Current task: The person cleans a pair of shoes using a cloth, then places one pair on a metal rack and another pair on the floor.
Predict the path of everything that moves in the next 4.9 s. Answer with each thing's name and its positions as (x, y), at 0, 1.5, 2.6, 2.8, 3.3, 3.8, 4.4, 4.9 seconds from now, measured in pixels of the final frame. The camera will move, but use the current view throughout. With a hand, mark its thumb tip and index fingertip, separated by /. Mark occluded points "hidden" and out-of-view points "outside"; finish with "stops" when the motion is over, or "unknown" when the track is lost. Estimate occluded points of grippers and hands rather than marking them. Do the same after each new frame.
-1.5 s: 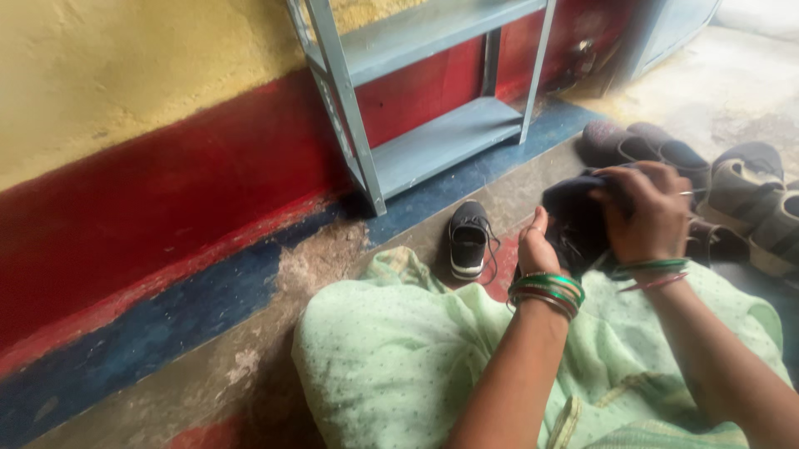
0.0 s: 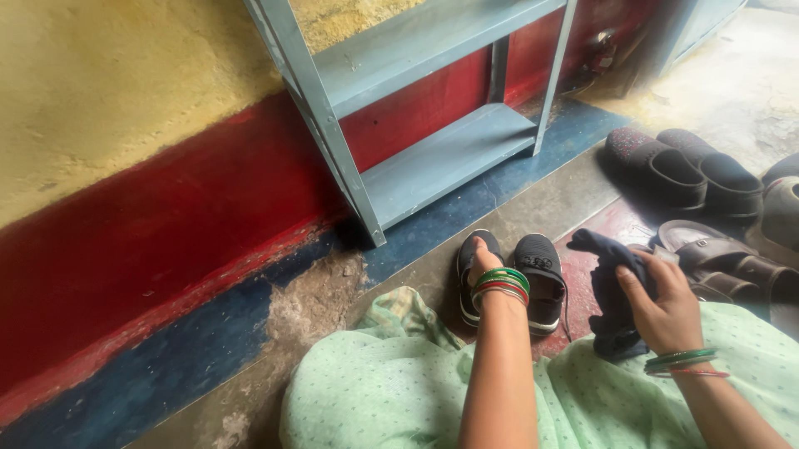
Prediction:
black sneaker with white sole: (478, 272) (656, 285) (631, 322) (660, 307) (593, 257) (593, 297) (611, 292) (629, 313)
dark navy cloth: (618, 289) (697, 220) (678, 302) (739, 210) (629, 339) (663, 289) (713, 295) (698, 301)
left hand: (474, 240)/(493, 269) (594, 249)/(641, 221) (556, 278)/(626, 263) (552, 278)/(618, 258) (536, 270)/(585, 254) (571, 268)/(630, 248) (689, 325)/(687, 302) (684, 314)/(679, 276)
right hand: (623, 272)/(632, 252) (696, 234)/(694, 237) (670, 282)/(694, 260) (734, 238)/(759, 220) (625, 399)/(653, 367) (662, 323)/(678, 293) (739, 309)/(728, 282) (718, 331)/(709, 292)

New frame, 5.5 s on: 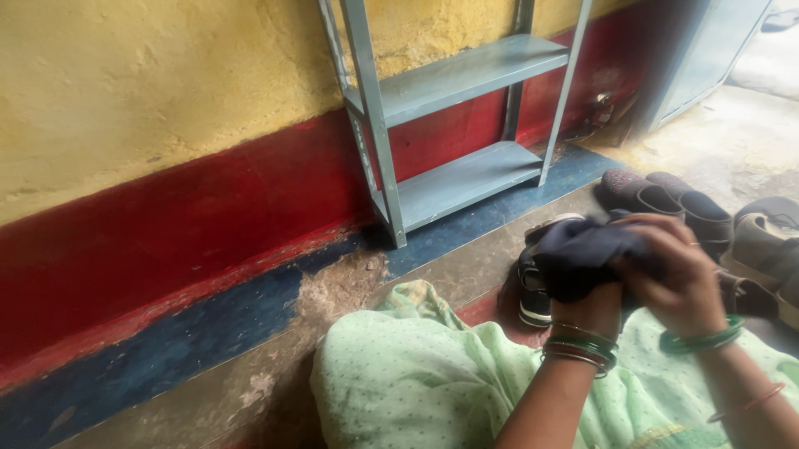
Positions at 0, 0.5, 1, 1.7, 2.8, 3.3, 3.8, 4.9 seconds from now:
black sneaker with white sole: (568, 258) (540, 259) (518, 247) (526, 258) (547, 289) (529, 264) (540, 256) (560, 248)
dark navy cloth: (597, 253) (657, 256) (648, 272) (677, 274) (641, 391) (706, 274) (693, 269) (609, 256)
left hand: (623, 269)/(616, 248) (570, 257)/(555, 244) (543, 250)/(539, 245) (559, 274)/(558, 261) (571, 300)/(568, 294) (556, 275)/(555, 276) (573, 276)/(574, 271) (615, 272)/(612, 260)
right hand: (615, 273)/(610, 239) (657, 262)/(636, 227) (683, 240)/(682, 227) (708, 259)/(691, 250) (618, 389)/(616, 355) (698, 271)/(685, 254) (676, 251)/(664, 219) (619, 268)/(601, 243)

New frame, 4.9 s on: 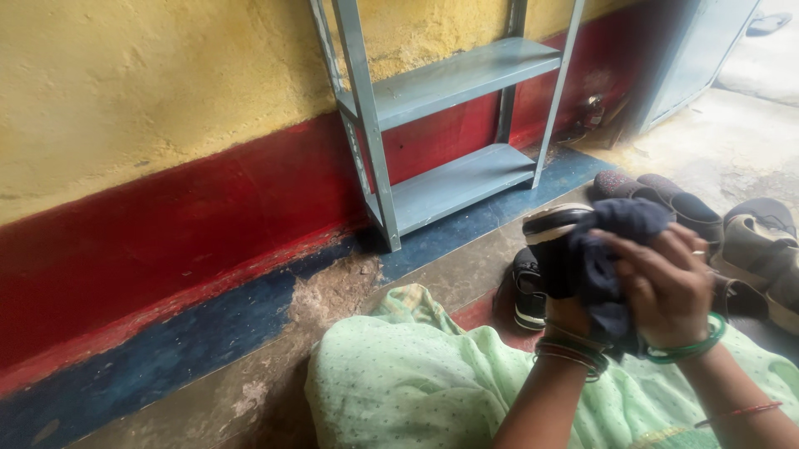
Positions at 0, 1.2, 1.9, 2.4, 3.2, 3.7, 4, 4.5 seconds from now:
black sneaker with white sole: (564, 247) (587, 259) (581, 255) (564, 258) (570, 252) (588, 246) (577, 264) (596, 233)
dark navy cloth: (614, 256) (677, 246) (659, 237) (600, 230) (587, 241) (659, 254) (663, 234) (644, 183)
left hand: (621, 271)/(617, 258) (619, 279)/(617, 254) (619, 272)/(614, 247) (620, 265)/(618, 243) (625, 269)/(610, 243) (616, 274)/(620, 262) (605, 254)/(613, 251) (581, 221)/(609, 206)
right hand: (625, 267)/(606, 243) (650, 255)/(656, 232) (631, 250)/(638, 241) (592, 271)/(592, 220) (575, 273)/(553, 240) (656, 223)/(645, 208) (626, 244)/(619, 216) (628, 194)/(619, 167)

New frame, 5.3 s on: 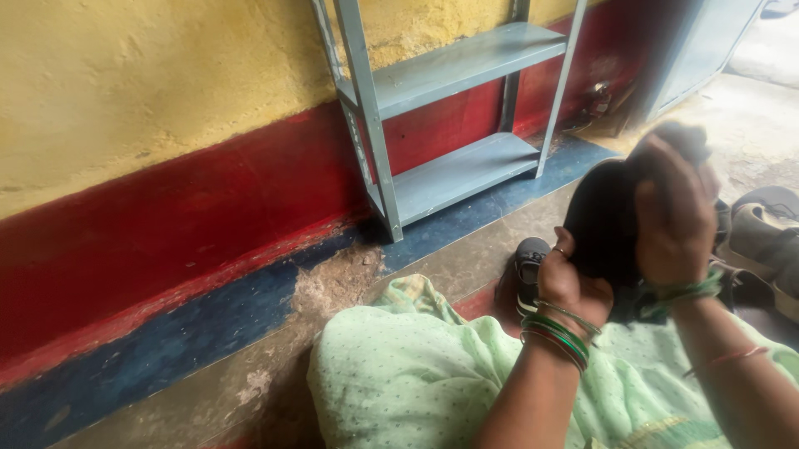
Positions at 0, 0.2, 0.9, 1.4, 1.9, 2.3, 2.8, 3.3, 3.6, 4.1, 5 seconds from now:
black sneaker with white sole: (604, 222) (593, 229) (618, 229) (598, 223) (562, 239) (580, 228) (584, 228) (602, 214) (597, 211) (581, 225) (601, 229)
dark navy cloth: (668, 156) (654, 191) (731, 149) (663, 220) (572, 220) (585, 215) (581, 222) (598, 212) (633, 175) (616, 197) (577, 233)
left hand: (559, 227)/(592, 218) (552, 235)/(584, 220) (572, 227)/(601, 216) (566, 224)/(600, 227) (551, 223)/(576, 230) (517, 228)/(595, 210) (529, 211)/(606, 199) (524, 211)/(607, 202) (530, 210)/(611, 198) (532, 211)/(609, 203) (536, 223)/(601, 220)
right hand: (641, 188)/(647, 153) (625, 217)/(631, 191) (671, 178)/(704, 152) (635, 252)/(641, 216) (572, 258)/(557, 227) (600, 226)/(595, 225) (597, 239)/(585, 228) (603, 235)/(589, 225) (638, 195)/(620, 188) (617, 199)/(597, 194) (575, 262)/(564, 247)

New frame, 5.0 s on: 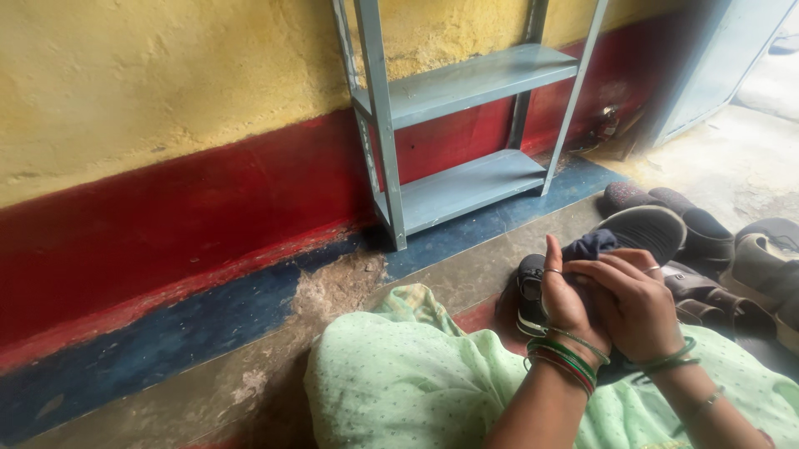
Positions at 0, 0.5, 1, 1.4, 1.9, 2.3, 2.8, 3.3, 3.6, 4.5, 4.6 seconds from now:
black sneaker with white sole: (612, 249) (586, 258) (588, 263) (580, 274) (585, 247) (595, 254) (607, 240) (601, 240) (586, 253) (570, 271) (568, 268)
dark navy cloth: (589, 252) (623, 230) (614, 234) (633, 232) (613, 232) (647, 229) (657, 226) (604, 268) (680, 215) (580, 284) (577, 288)
left hand: (547, 240)/(612, 241) (541, 238)/(607, 233) (534, 241)/(600, 238) (526, 246)/(576, 238) (538, 233)/(601, 226) (540, 238)/(598, 225) (558, 234)/(608, 217) (540, 230)/(615, 226) (642, 259)/(635, 293) (626, 300)/(627, 284) (619, 302)/(619, 287)
right hand: (587, 280)/(576, 264) (619, 237)/(607, 230) (613, 236)/(600, 232) (621, 244)/(619, 224) (624, 241)/(602, 236) (633, 249)/(621, 235) (658, 243)/(647, 241) (611, 284)/(620, 257) (696, 208)/(683, 192) (611, 299)/(599, 275) (598, 321)/(581, 294)

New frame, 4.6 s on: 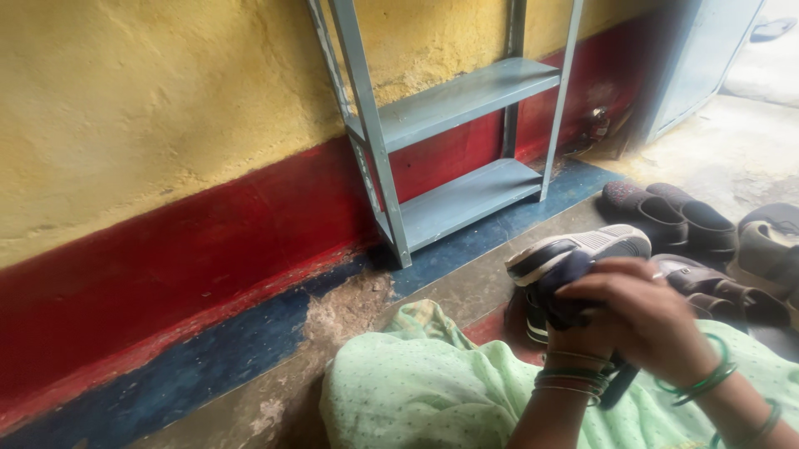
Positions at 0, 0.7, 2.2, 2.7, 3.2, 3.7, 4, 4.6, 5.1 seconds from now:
black sneaker with white sole: (568, 267) (579, 272) (582, 273) (573, 272) (583, 261) (568, 271) (558, 285) (599, 279) (558, 243)
dark navy cloth: (572, 287) (634, 262) (658, 239) (614, 258) (593, 279) (642, 238) (600, 250) (617, 232) (586, 266)
left hand: (621, 297)/(619, 282) (616, 279)/(622, 265) (619, 283)/(617, 263) (616, 287)/(611, 266) (619, 292)/(612, 268) (605, 279)/(606, 267) (605, 281)/(610, 285) (567, 254)/(604, 247) (523, 255)/(550, 238)
right hand: (596, 318)/(575, 292) (653, 287)/(613, 264) (662, 252)/(659, 221) (647, 276)/(614, 261) (571, 308)/(553, 296) (647, 262)/(635, 232) (630, 275)/(604, 254) (642, 256)/(610, 234) (592, 302)/(586, 275)

